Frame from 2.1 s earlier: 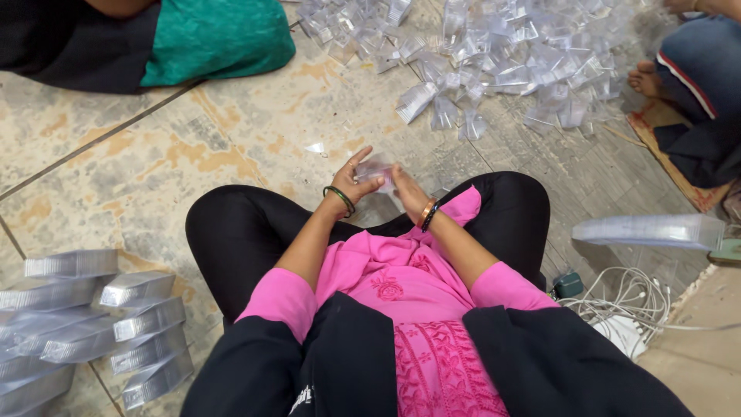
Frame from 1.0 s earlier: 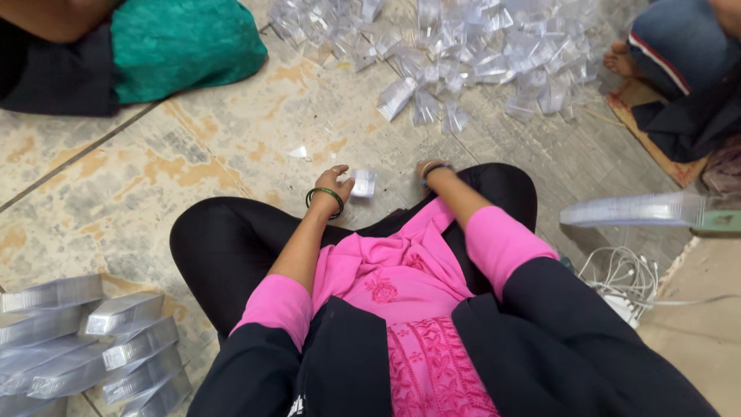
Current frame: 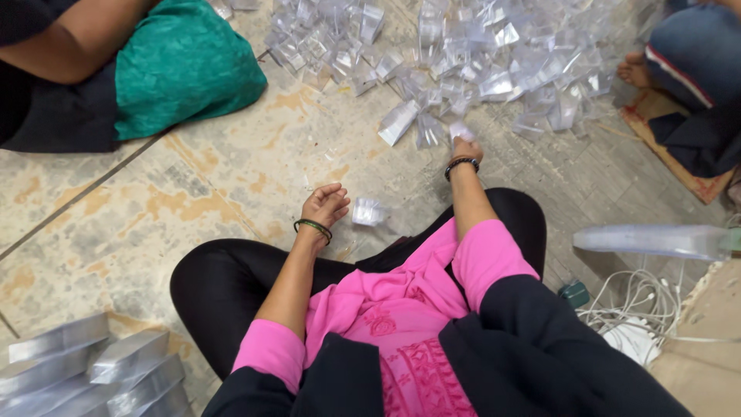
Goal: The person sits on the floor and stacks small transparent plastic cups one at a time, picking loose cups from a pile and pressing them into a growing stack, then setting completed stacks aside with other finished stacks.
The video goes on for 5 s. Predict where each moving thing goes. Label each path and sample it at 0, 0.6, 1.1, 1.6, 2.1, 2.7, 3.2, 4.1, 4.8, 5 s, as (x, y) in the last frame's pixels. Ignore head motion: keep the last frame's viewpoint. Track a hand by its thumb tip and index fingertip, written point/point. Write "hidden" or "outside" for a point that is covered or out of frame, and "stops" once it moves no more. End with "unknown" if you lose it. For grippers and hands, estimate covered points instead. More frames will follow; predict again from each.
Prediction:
clear plastic cup: (461, 133) (376, 193) (356, 212) hidden hidden hidden hidden hidden hidden hidden
clear plastic cup: (430, 131) (430, 131) (430, 131) (430, 131) (418, 145) (364, 204) (355, 198) hidden hidden hidden
left hand: (343, 188)/(341, 183) (344, 196)/(354, 188) (360, 222)/(361, 193) (359, 209)/(357, 197) (339, 187)/(336, 183) (359, 220)/(360, 191) (362, 214)/(353, 188) (333, 191)/(315, 177) (370, 180)/(365, 160) (339, 162)/(332, 150)
right hand: (454, 120)/(460, 120) (389, 208)/(388, 195) (375, 224)/(370, 210) (372, 203)/(371, 194) (417, 132)/(413, 119) (370, 202)/(366, 188) (370, 215)/(367, 208) (390, 226)/(391, 196) (380, 169)/(362, 165) (366, 141)/(379, 124)

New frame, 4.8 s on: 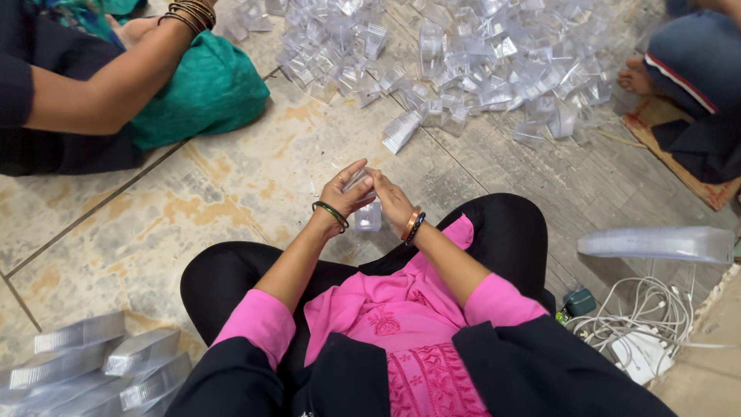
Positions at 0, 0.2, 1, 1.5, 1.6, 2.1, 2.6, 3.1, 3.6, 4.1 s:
clear plastic cup: (401, 131) (401, 131) (346, 183) (358, 202) (360, 202) (388, 193) (389, 201) (368, 217) (391, 189) (371, 210)
left hand: (369, 180)/(365, 163) (340, 165)/(334, 154) (348, 178)/(346, 166) (370, 219)/(360, 196) (376, 224)/(362, 198) (359, 221)/(364, 218) (372, 230)/(366, 220) (385, 241)/(374, 211) (346, 215)/(365, 217) (371, 224)/(371, 226)
right hand: (378, 171)/(362, 168) (365, 144)/(379, 129) (368, 161)/(369, 155) (380, 219)/(370, 209) (383, 222)/(374, 213) (404, 228)/(402, 215) (409, 226)/(399, 212) (389, 241)/(380, 235) (406, 222)/(403, 212) (391, 237)/(386, 211)

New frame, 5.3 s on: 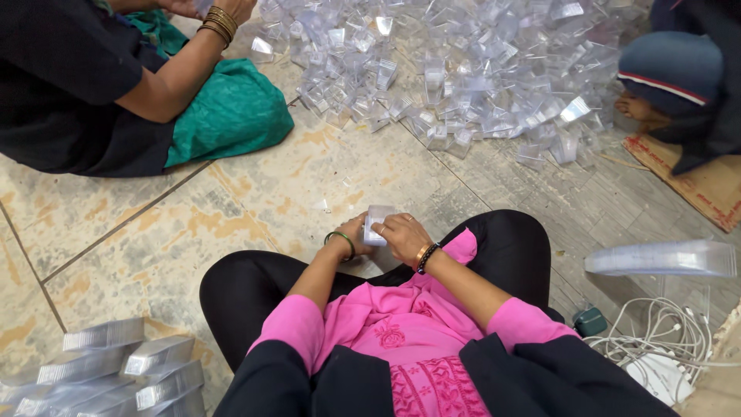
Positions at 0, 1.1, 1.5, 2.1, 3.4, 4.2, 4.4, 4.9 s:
stack of clear plastic cups: (376, 226) (358, 232) (329, 212) (150, 338) hidden (172, 324) stops
short stack of clear plastic cups: hidden hidden (340, 253) (333, 251) (373, 221) (370, 210) (370, 210) (396, 206)
left hand: (375, 253)/(374, 209) (333, 200)/(362, 191) (312, 170)/(326, 160) (220, 307)/(200, 300) (375, 221)/(375, 211) (381, 223)/(378, 205) (379, 217)/(376, 204) (370, 204)/(370, 201)
right hand: (393, 241)/(375, 228) (406, 216)/(407, 196) (404, 230)/(405, 222) (346, 263)/(324, 241) (378, 216)/(374, 196) (385, 224)/(382, 219) (387, 220)/(386, 214) (397, 211)/(397, 198)

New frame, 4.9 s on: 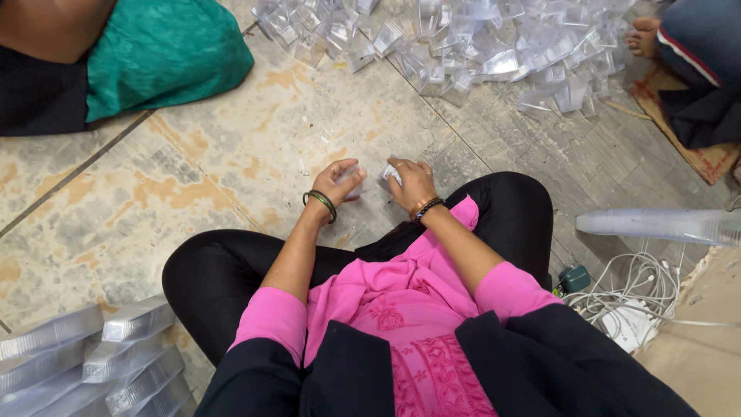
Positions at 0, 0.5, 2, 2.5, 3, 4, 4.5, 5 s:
clear plastic cup: hidden hidden hidden hidden (357, 129) (366, 157) (367, 156) (337, 144)
left hand: (358, 170)/(357, 163) (349, 165)/(340, 158) (351, 165)/(345, 158) (353, 159)/(351, 156) (349, 157)/(353, 158) (357, 164)/(362, 163) (356, 164)/(362, 165) (333, 153)/(339, 154)
right hand: (389, 176)/(389, 161) (416, 75)/(419, 54) (393, 178)/(383, 158) (343, 66)/(341, 60) (367, 119)/(366, 120) (385, 155)/(386, 154) (386, 155)/(383, 153) (419, 140)/(419, 137)

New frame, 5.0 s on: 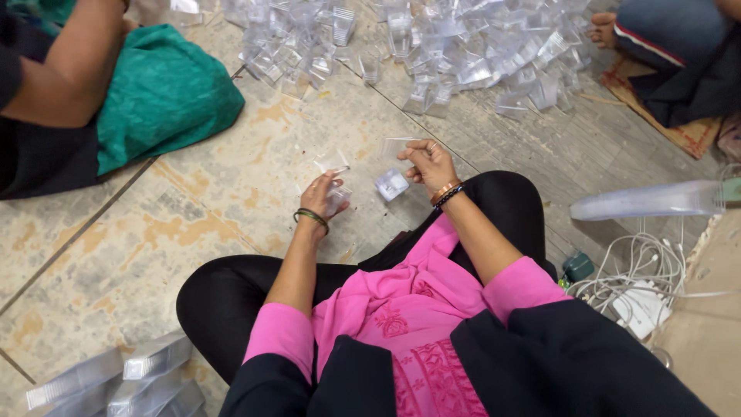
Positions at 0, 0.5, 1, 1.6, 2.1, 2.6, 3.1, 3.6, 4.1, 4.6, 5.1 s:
clear plastic cup: (332, 163) (360, 152) (371, 167) hidden hidden hidden hidden hidden hidden hidden hidden
clear plastic cup: (401, 148) (433, 170) (434, 180) (436, 192) (436, 192) (436, 192) (430, 188) (393, 181) (357, 199) (349, 197) hidden
left hand: (329, 172)/(335, 173) (350, 166)/(359, 163) (369, 180)/(373, 186) (343, 205)/(368, 210) (327, 210)/(332, 204) (318, 211)/(322, 207) (332, 189)/(337, 183) (338, 179)/(355, 180) (371, 209)/(351, 175) (368, 208)/(340, 164) (361, 207)/(337, 189)
right hand: (409, 149)/(408, 147) (435, 162)/(435, 157) (420, 168)/(418, 157) (674, 173)/(737, 143) (699, 187)/(730, 173) (677, 187)/(714, 173) (422, 192)/(426, 181) (389, 180)/(390, 176) (374, 201)/(371, 196) (362, 199)/(361, 177) (393, 198)/(387, 187)

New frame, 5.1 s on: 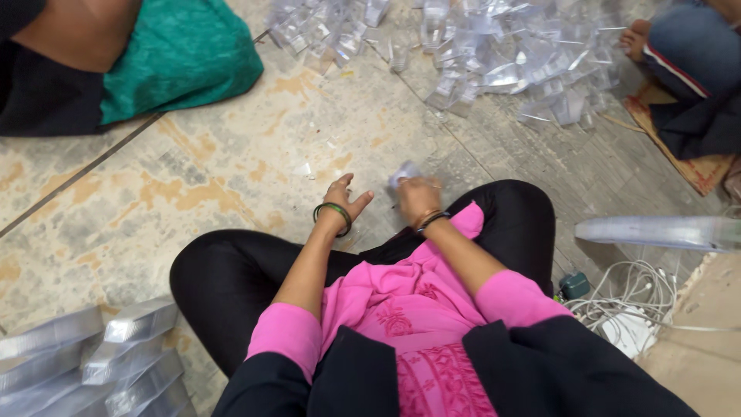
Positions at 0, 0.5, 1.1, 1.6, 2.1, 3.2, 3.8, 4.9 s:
short stack of clear plastic cups: (404, 176) (368, 202) (368, 202) (368, 202) (368, 202) (368, 202) (371, 197) (370, 208)
clear plastic cup: (398, 57) (398, 57) (398, 57) (393, 86) (368, 146) (386, 184) hidden hidden
left hand: (372, 195)/(349, 173) (365, 193)/(346, 179) (333, 123)/(332, 121) (344, 125)/(342, 123) (377, 163)/(360, 111) (351, 216)/(340, 168) (385, 211)/(371, 180) (367, 168)/(376, 160)
right hand: (405, 191)/(401, 179) (402, 148)/(403, 145) (354, 82)/(348, 76) (383, 75)/(394, 58) (377, 161)/(378, 131) (403, 208)/(400, 196) (380, 192)/(374, 181) (387, 180)/(384, 161)

